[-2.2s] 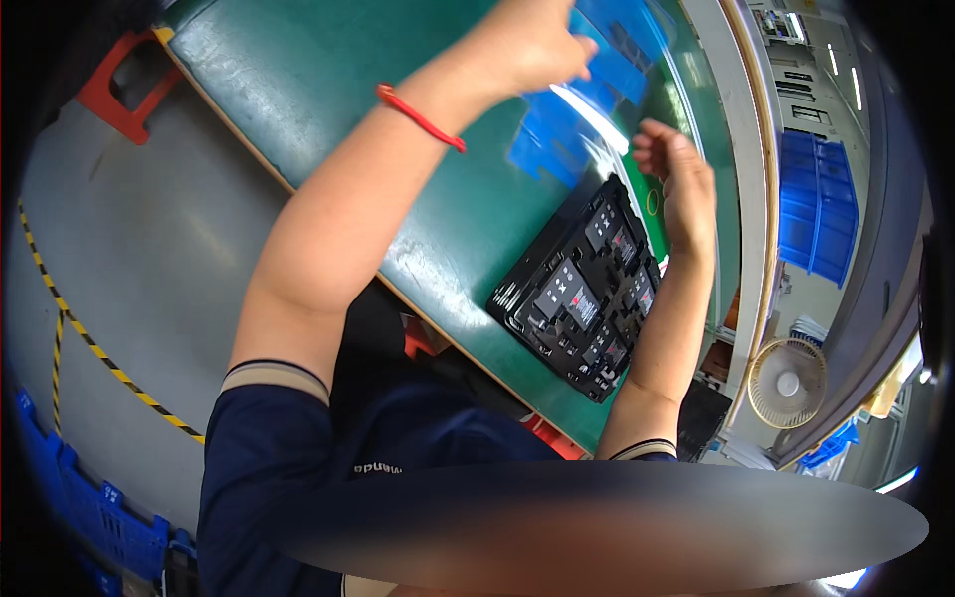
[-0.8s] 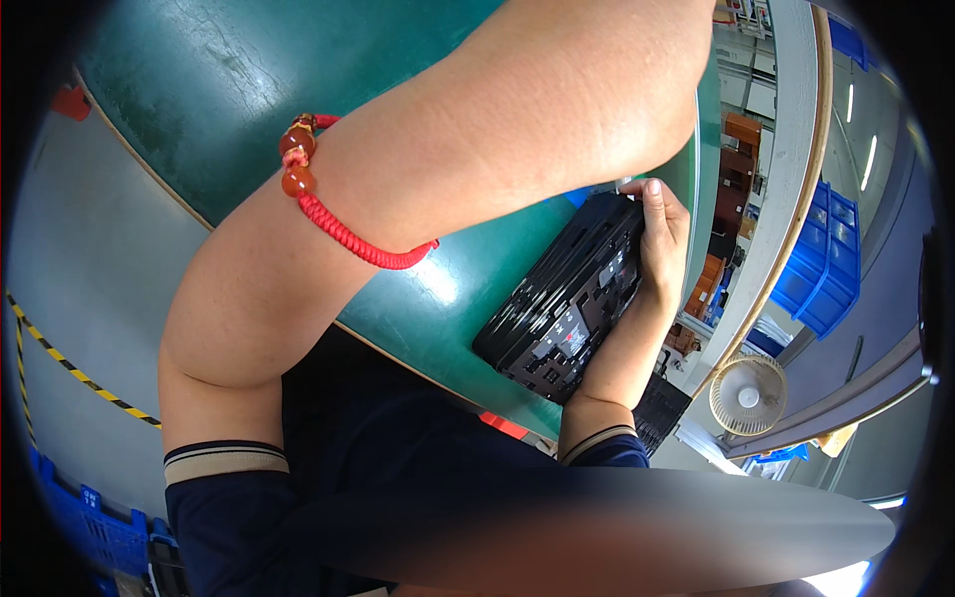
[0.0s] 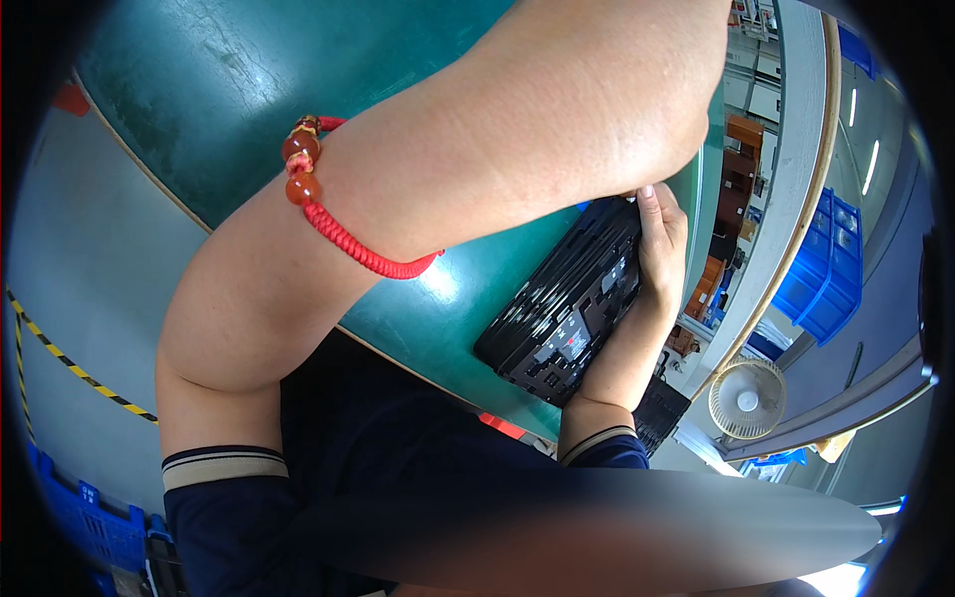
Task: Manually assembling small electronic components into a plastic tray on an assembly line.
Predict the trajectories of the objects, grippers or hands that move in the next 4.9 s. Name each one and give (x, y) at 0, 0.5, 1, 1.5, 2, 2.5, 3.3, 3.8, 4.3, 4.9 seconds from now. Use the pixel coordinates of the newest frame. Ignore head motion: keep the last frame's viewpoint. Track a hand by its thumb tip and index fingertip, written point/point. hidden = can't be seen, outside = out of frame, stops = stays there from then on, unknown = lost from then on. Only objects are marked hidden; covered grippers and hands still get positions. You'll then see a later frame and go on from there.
blue and clear film sheet: hidden (638, 139) (677, 221) (635, 240) (638, 241) (636, 249) (636, 254) (639, 278) (636, 271) (638, 269)
left hand: (672, 26)/outside (678, 47)/outside (650, 209)/(709, 101) (547, 93)/(576, 47) (542, 81)/(562, 34) (542, 82)/(557, 42) (538, 67)/(549, 46) (542, 77)/(551, 35) (523, 56)/(529, 4) (508, 31)/outside
right hand: (647, 182)/(623, 191) (628, 195)/(617, 198) (685, 235)/(678, 228) (669, 263)/(671, 261) (669, 262)/(669, 258) (668, 268)/(667, 265) (665, 272)/(668, 269) (668, 292)/(672, 285) (667, 285)/(674, 276) (665, 285)/(671, 273)

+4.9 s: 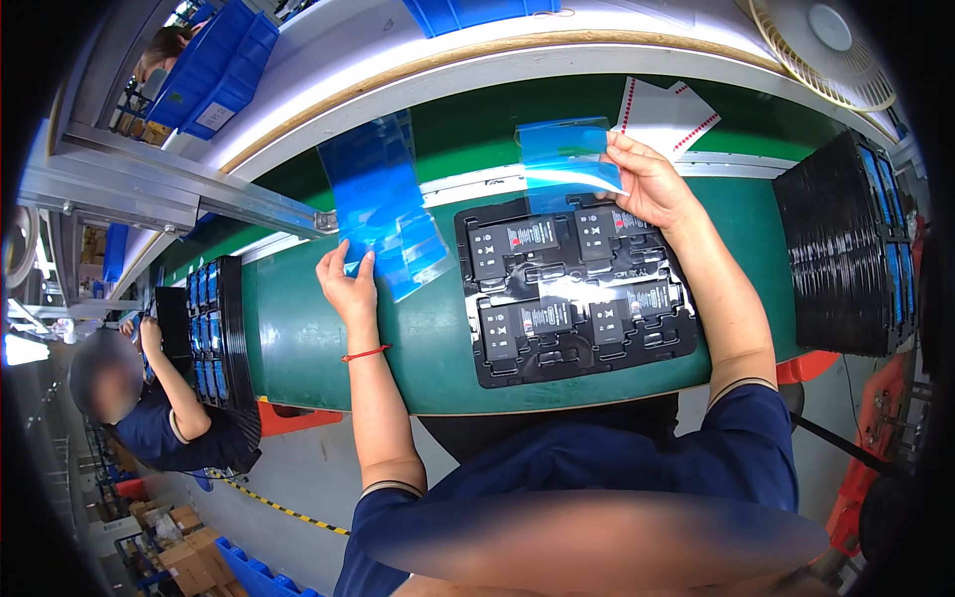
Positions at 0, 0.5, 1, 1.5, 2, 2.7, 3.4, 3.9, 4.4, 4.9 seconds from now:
blue and clear film sheet: (570, 188) (584, 185) (608, 161) (585, 185) (580, 204) (584, 206) (579, 203) stops
blue film sheet: (382, 206) (373, 218) (365, 230) (342, 237) (353, 240) (330, 283) (295, 323) (285, 383) (279, 363) (271, 383)
left hand: (369, 254)/(347, 239) (366, 252)/(332, 234) (367, 250)/(331, 234) (353, 255)/(317, 242) (350, 258)/(335, 256) (339, 292)/(321, 263) (306, 301)/(297, 285) (292, 356)/(262, 344) (299, 357)/(266, 347) (335, 355)/(308, 352)
right hand: (613, 147)/(598, 138) (626, 141)/(609, 132) (636, 132)/(616, 115) (625, 146)/(605, 130) (615, 157)/(592, 144) stops

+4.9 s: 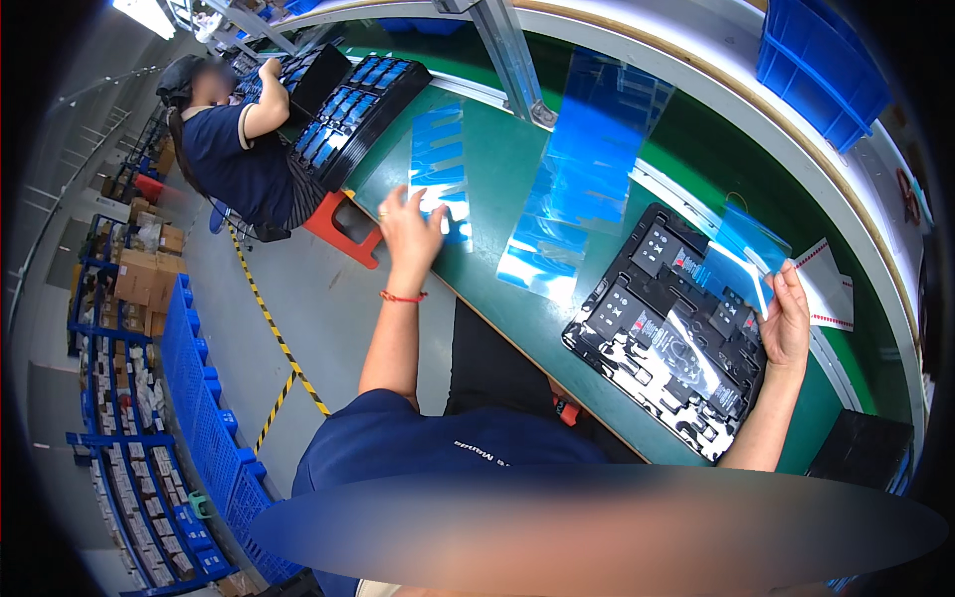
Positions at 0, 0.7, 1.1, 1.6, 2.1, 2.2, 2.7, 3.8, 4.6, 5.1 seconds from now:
blue film sheet: (555, 224) (524, 211) (432, 190) (410, 175) (440, 166) (441, 168) (441, 168) (441, 168) (441, 168) hidden
blue film sheet: hidden hidden hidden hidden (603, 145) (603, 145) (603, 145) (552, 193) (423, 129) (421, 167)
left hand: (449, 212)/(429, 190) (517, 230)/(502, 196) (425, 226)/(405, 206) (417, 175)/(411, 149) (425, 208)/(405, 169) (435, 198)/(417, 169) (582, 202)/(580, 179) (519, 202)/(509, 176) (373, 161)/(368, 152) (394, 184)/(373, 170)

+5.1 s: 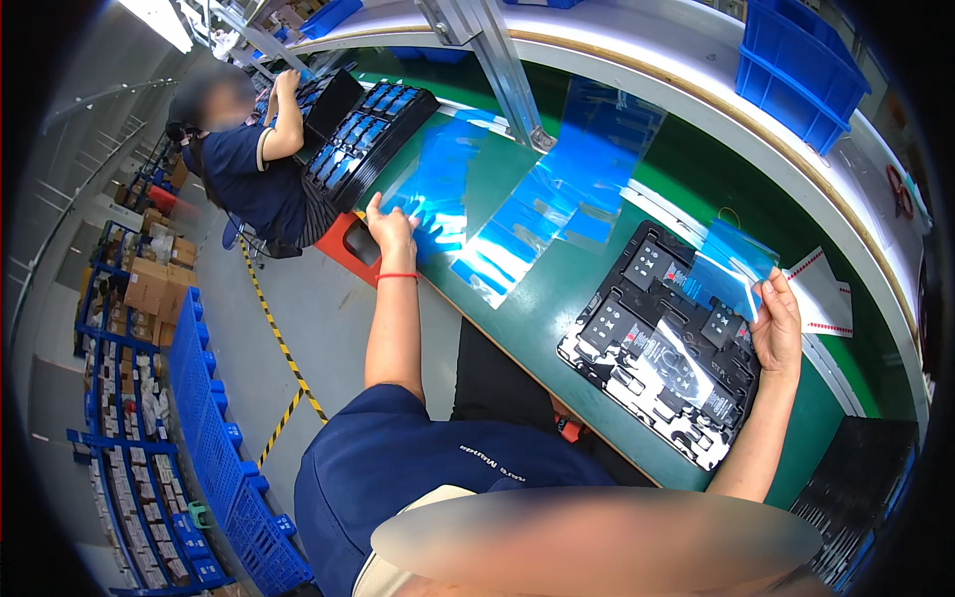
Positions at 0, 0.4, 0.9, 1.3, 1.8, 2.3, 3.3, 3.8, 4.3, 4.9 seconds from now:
blue film sheet: (518, 233) (518, 233) (525, 217) (525, 219) (445, 180) (445, 196) (430, 197) hidden hidden hidden
blue film sheet: hidden hidden hidden hidden (565, 248) (565, 248) (501, 204) (434, 191) stops
left hand: (400, 207)/(380, 193) (478, 227)/(456, 204) (504, 238)/(487, 215) (497, 236)/(488, 208) (439, 196)/(410, 145) (432, 219)/(413, 195) (493, 198)/(461, 153) (438, 191)/(418, 167) (580, 198)/(558, 183) (577, 195)/(572, 178)

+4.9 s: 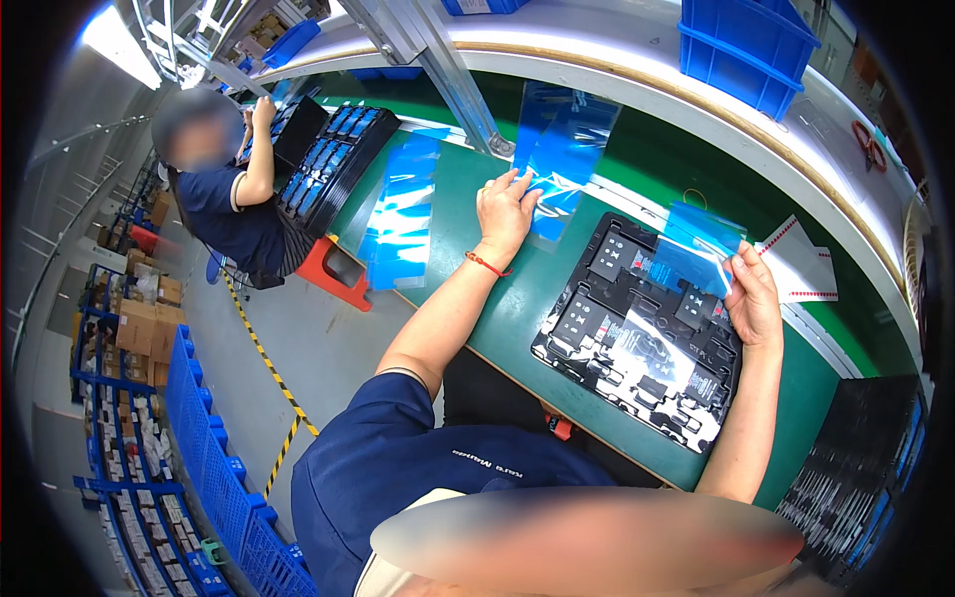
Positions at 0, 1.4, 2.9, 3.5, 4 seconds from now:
blue film sheet: (563, 167) (382, 170) (402, 210) stops
blue film sheet: hidden (570, 160) (567, 156) (568, 158) (547, 157)
left hand: (540, 198)/(534, 181) (363, 163)/(351, 135) (533, 186)/(513, 168) (533, 186)/(516, 149) (510, 190)/(498, 165)
right hand: (737, 254)/(729, 240) (740, 256)/(733, 242) (722, 270)/(713, 265) (722, 264)/(716, 262) (721, 264)/(715, 257)

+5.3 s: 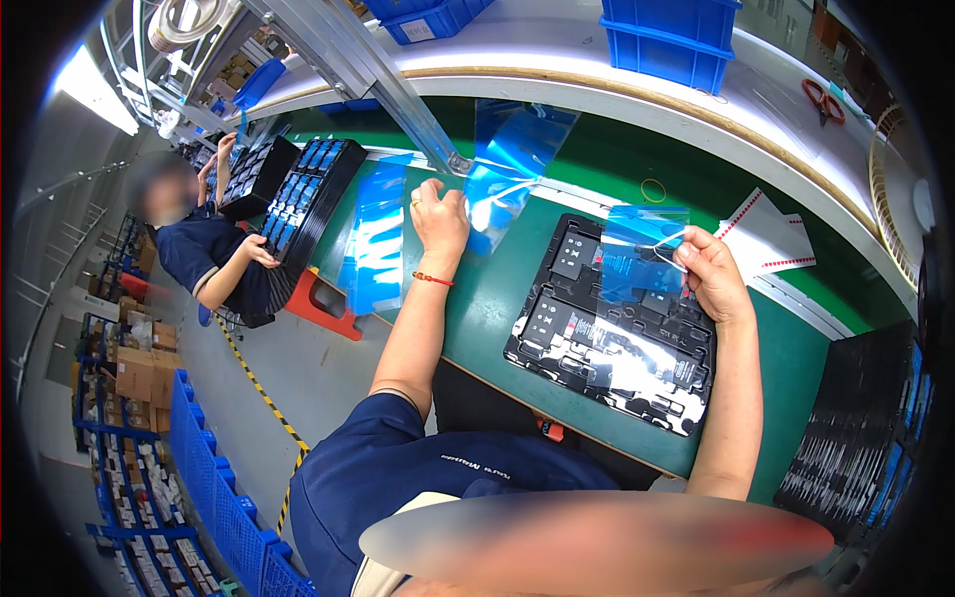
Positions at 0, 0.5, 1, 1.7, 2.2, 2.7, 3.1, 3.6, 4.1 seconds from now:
blue film sheet: (503, 179) (496, 209) (527, 233) (520, 237) (508, 223) (378, 239) stops
blue film sheet: hidden hidden hidden (502, 156) (502, 156) (502, 156) (502, 156) (511, 160) (502, 187)
left hand: (459, 194)/(453, 188) (468, 215)/(461, 213) (488, 250)/(479, 242) (498, 299)/(473, 269) (462, 295)/(451, 276) (384, 284)/(358, 260) (441, 221)/(422, 207) (486, 190)/(474, 185) (469, 204)/(460, 187)

